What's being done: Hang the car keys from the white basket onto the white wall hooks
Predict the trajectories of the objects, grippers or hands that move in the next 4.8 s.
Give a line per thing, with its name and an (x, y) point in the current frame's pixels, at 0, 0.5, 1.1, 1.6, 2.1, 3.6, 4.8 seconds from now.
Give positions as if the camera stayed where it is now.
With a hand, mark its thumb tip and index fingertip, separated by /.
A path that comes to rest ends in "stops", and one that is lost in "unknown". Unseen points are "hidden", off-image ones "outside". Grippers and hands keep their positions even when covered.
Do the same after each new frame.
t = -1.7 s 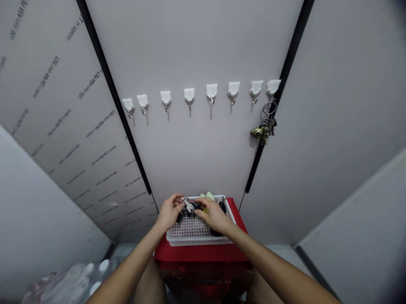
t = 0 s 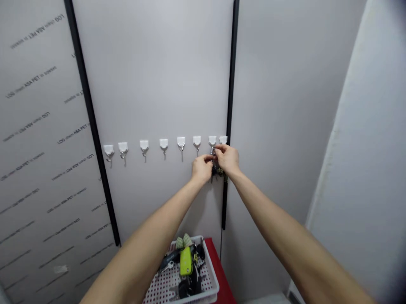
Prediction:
bunch of black-headed keys: hidden hidden hidden (181, 292) (176, 272) (194, 165) (202, 156)
right hand: (216, 150)/(213, 149) (204, 213)/(199, 208) (186, 283)/(185, 280) (183, 287)/(178, 283) (182, 281)/(175, 267) (195, 158)/(194, 161) (190, 250)/(187, 247)

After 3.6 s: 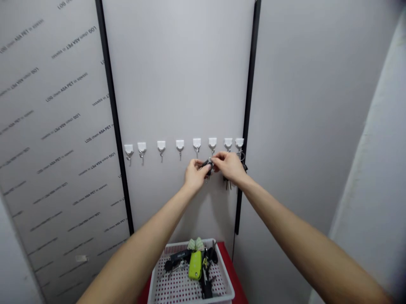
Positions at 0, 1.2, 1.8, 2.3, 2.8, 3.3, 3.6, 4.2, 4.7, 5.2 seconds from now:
bunch of black-headed keys: (208, 166) (214, 160) stops
keychain with neon green tag and black strap: (195, 262) (195, 262) (191, 264) (179, 266) (179, 264) (183, 272) (184, 257) (203, 222) (199, 210) (195, 206)
left hand: (210, 165)/(204, 163) (178, 263)/(181, 255) (176, 252)/(181, 256) (184, 249)/(182, 239) (186, 262)/(188, 242) (182, 293)/(199, 282) (181, 269)/(187, 243) (204, 184)/(207, 186) (201, 177)/(204, 181) (180, 243)/(184, 235)
right hand: (212, 159)/(211, 162) (204, 251)/(201, 248) (196, 250)/(193, 242) (188, 241)/(185, 238) (190, 241)/(183, 256) (180, 257)/(185, 263) (189, 225)/(188, 236) (201, 161)/(201, 168) (195, 160)/(199, 163) (207, 242)/(204, 239)

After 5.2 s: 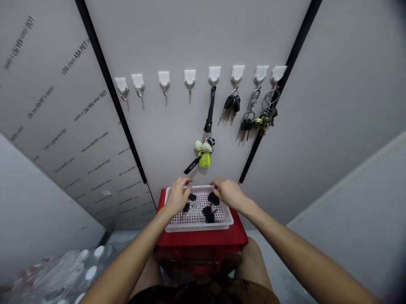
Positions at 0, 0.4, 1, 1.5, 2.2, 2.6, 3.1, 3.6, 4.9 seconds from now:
black keys on a round ring: (186, 207) (188, 203) (185, 193) (186, 126) (192, 109) stops
small black key set: (192, 197) (192, 197) (192, 197) (192, 197) (192, 197) (192, 197) (190, 195) (189, 204) (167, 101)
left hand: (189, 185)/(192, 180) (185, 204)/(188, 201) (185, 185)/(184, 186) (181, 116)/(184, 114) (183, 91)/(189, 90) (188, 188)/(192, 186) (186, 199)/(189, 193) (185, 201)/(191, 201) (160, 87)/(163, 90)
right hand: (215, 186)/(212, 184) (202, 203)/(199, 202) (188, 189)/(185, 184) (192, 123)/(192, 117) (204, 113)/(198, 111) (212, 195)/(208, 195) (194, 198)/(191, 197) (193, 201)/(190, 204) (171, 104)/(164, 97)

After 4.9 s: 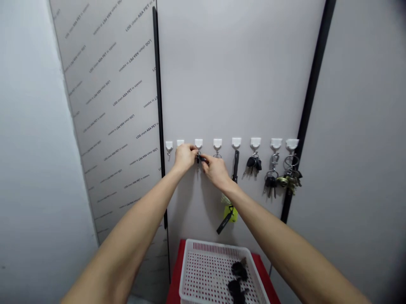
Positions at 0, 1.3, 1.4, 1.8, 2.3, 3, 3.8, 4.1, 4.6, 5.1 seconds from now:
black keys with red-button fob: (239, 270) (229, 268) (227, 266) (212, 254) (188, 227) (182, 158) (181, 164) stops
compact bunch of black car keys: (237, 291) (237, 291) (237, 291) (237, 291) (237, 291) (237, 291) (230, 291) (228, 291) (187, 222) (165, 160)
left hand: (197, 152)/(198, 153) (224, 272)/(225, 267) (223, 271)/(225, 264) (207, 250)/(211, 252) (184, 225)/(184, 229) (176, 151)/(178, 151) (204, 268)/(208, 266) (220, 294)/(220, 292) (188, 214)/(190, 218) (165, 152)/(167, 153)
right hand: (204, 164)/(198, 158) (233, 271)/(230, 268) (230, 270)/(226, 266) (215, 256)/(208, 250) (191, 226)/(186, 222) (184, 163)/(180, 156) unknown

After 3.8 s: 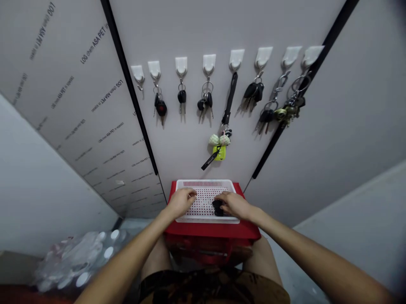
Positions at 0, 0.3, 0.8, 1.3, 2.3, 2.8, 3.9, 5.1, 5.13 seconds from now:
black keys on a round ring: (206, 101) (206, 101) (206, 101) (206, 101) (206, 101) (206, 101) (206, 101) (209, 90) (210, 87)
small black key set: (182, 96) (182, 96) (182, 96) (182, 96) (182, 96) (183, 96) (182, 155) hidden hidden
black keys with red-button fob: (160, 106) (160, 106) (160, 106) (160, 106) (160, 106) (163, 107) (151, 70) (196, 204) (196, 204)
compact bunch of black car keys: (215, 208) (213, 208) (172, 164) (131, 91) (121, 81) (141, 98) (133, 63) hidden hidden
left hand: (194, 197)/(197, 195) (207, 211)/(207, 209) (174, 157)/(177, 161) (130, 81)/(135, 83) (191, 91)/(149, 36) (156, 107)/(138, 92) (139, 59)/(139, 65) (193, 212)/(198, 205) (192, 212)/(198, 205)

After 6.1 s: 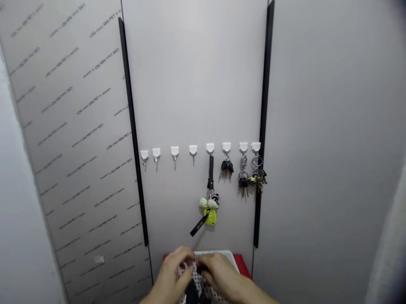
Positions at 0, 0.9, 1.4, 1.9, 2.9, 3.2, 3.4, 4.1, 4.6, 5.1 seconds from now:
key bunch with brass charm and large rings: (258, 177) (258, 177) (258, 177) (258, 177) (270, 162) (261, 173) (236, 229) (219, 272) (219, 272) hidden
black keys on silver carabiner: (243, 178) (243, 178) (243, 178) (243, 178) (259, 151) (255, 157) (234, 220) (224, 298) (224, 298) hidden
bunch of black-headed keys: (226, 166) (232, 149) (227, 149) (221, 272) hidden hidden hidden hidden hidden hidden
keychain with neon green tag and black strap: (210, 210) (208, 190) (198, 235) (208, 285) (190, 295) stops
black keys on a round ring: (201, 269) (219, 287) (219, 287) hidden hidden hidden hidden hidden hidden hidden
left hand: (191, 267)/(196, 267) (210, 149)/(213, 154) (205, 196)/(208, 202) (210, 267)/(214, 273) (252, 143)/(253, 148) (248, 147)/(249, 152) (232, 206)/(232, 211) (205, 231)/(207, 252) (199, 188)/(205, 215) (193, 266)/(187, 276)
right hand: (207, 271)/(198, 271) (239, 146)/(234, 144) (235, 143)/(228, 142) (221, 276)/(214, 276) (271, 142)/(268, 142) (259, 149)/(255, 150) (237, 203)/(233, 203) (220, 236)/(224, 258) (225, 187)/(226, 214) (198, 267)/(205, 278)

